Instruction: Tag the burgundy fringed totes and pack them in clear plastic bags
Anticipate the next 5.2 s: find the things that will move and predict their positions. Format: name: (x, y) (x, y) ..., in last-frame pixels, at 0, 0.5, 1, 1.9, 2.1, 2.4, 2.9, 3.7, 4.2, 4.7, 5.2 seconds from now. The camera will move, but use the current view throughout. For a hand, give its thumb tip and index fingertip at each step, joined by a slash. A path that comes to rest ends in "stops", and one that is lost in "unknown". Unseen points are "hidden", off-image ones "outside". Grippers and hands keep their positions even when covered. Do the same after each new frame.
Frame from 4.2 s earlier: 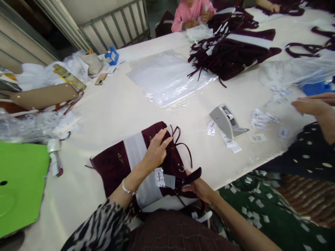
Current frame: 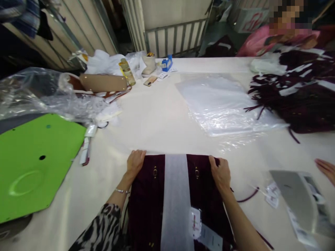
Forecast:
burgundy fringed tote with white band: (176, 206) (181, 206) (179, 206) (173, 183) (172, 181) (171, 177) (177, 187) stops
clear plastic bag: (222, 105) (222, 105) (222, 105) (222, 105) (222, 105) (222, 105) (228, 106) (219, 107) (157, 109) (168, 109) (168, 112)
left hand: (144, 152)/(144, 156) (147, 173)/(139, 165) (147, 154)/(145, 154) (148, 158)/(150, 145) (151, 169)/(154, 157) (156, 145)/(159, 134) (201, 118)/(202, 117) (187, 108)/(184, 106) (154, 133)/(146, 135) (177, 138)/(176, 127) (158, 135)/(159, 137)
right hand: (211, 156)/(213, 160) (211, 167)/(211, 162) (207, 161)/(206, 159) (196, 151)/(197, 143) (196, 151)/(197, 143) (196, 151)/(197, 144) (196, 153)/(197, 144) (198, 153)/(199, 145) (198, 152)/(199, 145) (198, 153)/(198, 146) (198, 151)/(200, 142)

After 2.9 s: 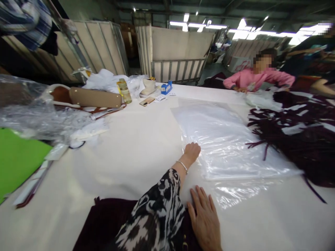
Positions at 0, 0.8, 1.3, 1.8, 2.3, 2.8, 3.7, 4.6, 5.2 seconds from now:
clear plastic bag: (228, 142) (217, 143) (137, 140) (154, 139) (151, 145) (111, 219) hidden hidden outside
left hand: (196, 150)/(197, 149) (180, 137)/(177, 134) (132, 168)/(121, 171) (162, 178)/(164, 161) (137, 173)/(138, 174) outside unknown
right hand: (187, 204)/(189, 189) (189, 204)/(191, 190) (189, 204)/(191, 191) (189, 205)/(191, 191) (189, 204)/(193, 189) outside/(169, 247) unknown

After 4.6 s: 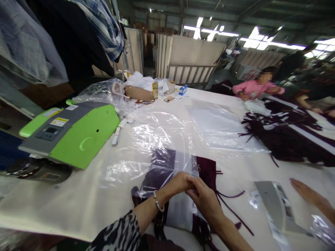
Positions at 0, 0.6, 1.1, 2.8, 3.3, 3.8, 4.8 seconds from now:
burgundy fringed tote with white band: (179, 187) (179, 187) (179, 187) (179, 187) (179, 187) (178, 196) (180, 194)
clear plastic bag: (152, 155) (159, 163) (167, 156) (181, 133) (180, 134) (185, 139) (186, 167)
right hand: (188, 190)/(185, 180) (188, 197)/(186, 197) (200, 186)/(200, 186) (210, 154)/(209, 159) (216, 153)/(212, 159) unknown

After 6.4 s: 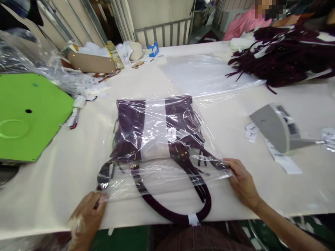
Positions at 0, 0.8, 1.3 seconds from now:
burgundy fringed tote with white band: (155, 131) (160, 149) (171, 148)
clear plastic bag: (159, 145) (161, 166) (175, 163)
left hand: (101, 194)/(100, 200) (205, 167)/(211, 150) (210, 191)/(211, 180)
right hand: (227, 170)/(221, 165) (237, 197)/(231, 191) (256, 190)/(245, 183)

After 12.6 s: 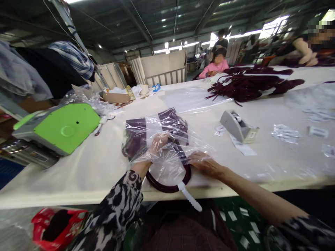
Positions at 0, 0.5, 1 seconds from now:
clear plastic bag: (163, 145) (167, 155) (165, 152)
right hand: (193, 163)/(189, 166) (201, 198)/(204, 207) (198, 201)/(204, 207)

